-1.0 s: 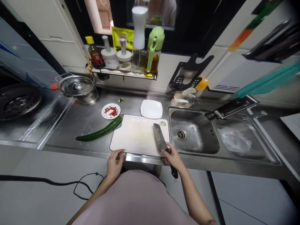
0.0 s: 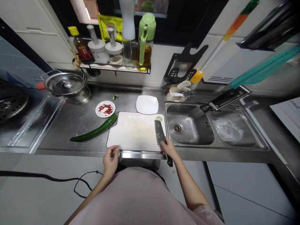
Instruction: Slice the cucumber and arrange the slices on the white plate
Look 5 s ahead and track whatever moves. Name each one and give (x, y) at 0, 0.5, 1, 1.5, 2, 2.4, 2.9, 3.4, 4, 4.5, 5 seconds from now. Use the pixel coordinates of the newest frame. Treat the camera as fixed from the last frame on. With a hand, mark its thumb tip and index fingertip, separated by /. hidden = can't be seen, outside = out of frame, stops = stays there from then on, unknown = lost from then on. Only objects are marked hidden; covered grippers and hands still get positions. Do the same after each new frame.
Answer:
cleaver with black handle: (162, 137) (133, 130) (161, 135) (128, 126) (155, 135) (162, 137) (163, 126) (174, 129) (168, 134) (168, 135) (161, 134)
long green cucumber: (96, 133) (96, 133) (96, 133) (96, 133) (96, 133) (96, 133) (96, 133) (96, 133) (102, 134) (113, 137) (113, 138)
left hand: (117, 149)/(117, 147) (119, 148)/(119, 146) (120, 149)/(119, 147) (117, 150)/(116, 148) (122, 148)/(121, 146) (124, 147)/(123, 145) (124, 145)/(123, 143) (115, 128)/(110, 121) (114, 131)/(111, 124) (124, 138)/(124, 129) (125, 137)/(125, 129)
right hand: (162, 142)/(161, 140) (133, 134)/(133, 134) (161, 141)/(160, 140) (127, 129)/(128, 129) (154, 139)/(153, 139) (169, 142)/(167, 140) (170, 129)/(167, 129) (172, 132)/(173, 133) (167, 138)/(169, 139) (167, 139)/(168, 140) (161, 138)/(162, 139)

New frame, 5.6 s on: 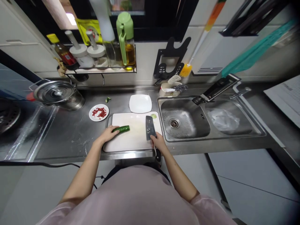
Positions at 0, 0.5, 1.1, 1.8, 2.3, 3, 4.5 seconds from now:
cleaver with black handle: (151, 132) (138, 129) (130, 130) (129, 129) (137, 131) (168, 133) (130, 128)
long green cucumber: (113, 131) (118, 132) (119, 129) (119, 128) (119, 132) (119, 132) (103, 143)
left hand: (119, 130)/(120, 127) (122, 133)/(123, 125) (123, 131)/(127, 126) (123, 132)/(127, 126) (125, 123)/(131, 119) (153, 116)/(152, 116) (125, 130)/(128, 126)
right hand: (151, 136)/(152, 136) (141, 136)/(140, 135) (136, 139)/(134, 137) (135, 139)/(133, 136) (142, 139)/(140, 135) (171, 137)/(168, 137) (135, 136)/(134, 134)

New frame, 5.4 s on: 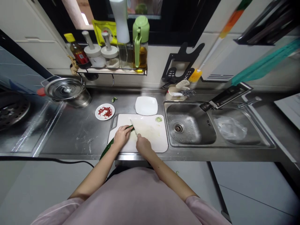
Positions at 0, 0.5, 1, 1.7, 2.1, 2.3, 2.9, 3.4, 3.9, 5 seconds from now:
cleaver with black handle: (135, 130) (135, 130) (135, 130) (137, 129) (137, 131) (138, 131) (142, 132) (145, 133) (151, 133) (150, 131)
thin cucumber slice: hidden hidden hidden hidden (135, 129) (135, 129) (138, 125) (136, 126) (125, 119) (123, 118)
left hand: (130, 131)/(133, 128) (130, 131)/(133, 128) (130, 131)/(133, 128) (130, 131)/(133, 128) (130, 131)/(133, 129) (130, 131)/(133, 129) (133, 130)/(133, 122) (135, 133)/(137, 132) (123, 119)/(123, 119) (118, 117)/(118, 114)
right hand: (140, 142)/(138, 138) (139, 141)/(138, 138) (139, 141)/(138, 138) (143, 139)/(141, 137) (142, 141)/(142, 135) (142, 141)/(143, 134) (145, 142)/(146, 132) (148, 144)/(149, 133) (155, 142)/(157, 134) (153, 139)/(152, 138)

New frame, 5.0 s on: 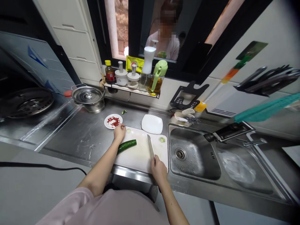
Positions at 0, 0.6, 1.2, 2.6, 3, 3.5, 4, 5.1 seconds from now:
cleaver with black handle: (151, 149) (139, 144) (138, 144) (137, 146) (136, 145) (137, 145) (145, 147) (151, 155)
long green cucumber: (122, 148) (113, 155) (114, 154) (114, 153) (114, 153) (113, 153) (115, 151) (115, 151)
thin cucumber slice: hidden hidden hidden hidden hidden hidden (142, 140) (144, 148)
left hand: (124, 128)/(125, 126) (132, 144)/(135, 142) (132, 145)/(136, 142) (132, 144)/(136, 142) (132, 144)/(136, 142) (133, 144)/(136, 142) (132, 136)/(132, 133) (142, 147)/(144, 146)
right hand: (153, 159)/(153, 158) (142, 153)/(141, 152) (141, 154)/(141, 153) (140, 156)/(139, 155) (139, 155)/(138, 154) (139, 155)/(138, 153) (153, 154)/(151, 146) (156, 160)/(154, 151)

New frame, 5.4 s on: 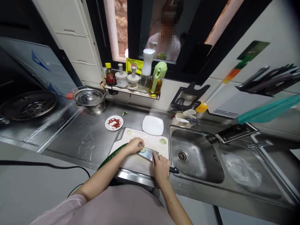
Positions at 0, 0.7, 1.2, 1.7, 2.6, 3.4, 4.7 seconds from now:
cleaver with black handle: (150, 155) (149, 152) (150, 151) (152, 151) (143, 142) (138, 146) (138, 150)
long green cucumber: (116, 152) (116, 152) (116, 152) (116, 152) (112, 158) (111, 157) (113, 155)
thin cucumber slice: (143, 149) (142, 146) (129, 132) (132, 133) stops
left hand: (142, 148)/(143, 147) (140, 142)/(143, 143) (129, 132)/(130, 130) (129, 131)/(129, 131) (134, 144)/(136, 143) stops
right hand: (156, 160)/(154, 152) (156, 158)/(153, 150) (159, 160)/(157, 151) (160, 158)/(158, 151) (146, 150)/(144, 149) (141, 155)/(140, 153) (141, 161)/(140, 158)

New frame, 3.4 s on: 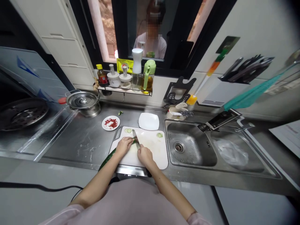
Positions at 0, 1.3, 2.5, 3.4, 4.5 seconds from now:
cleaver with black handle: (137, 141) (137, 145) (136, 143) (136, 145) (152, 149)
long green cucumber: (112, 154) (114, 152) (114, 151) (114, 151) (124, 147)
left hand: (133, 141)/(135, 141) (133, 141)/(135, 141) (133, 141)/(134, 141) (132, 140)/(134, 138) (141, 144)/(143, 142)
right hand: (140, 149)/(140, 148) (141, 155)/(139, 153) (140, 153)/(138, 151) (140, 153)/(139, 151) (155, 157)/(154, 157)

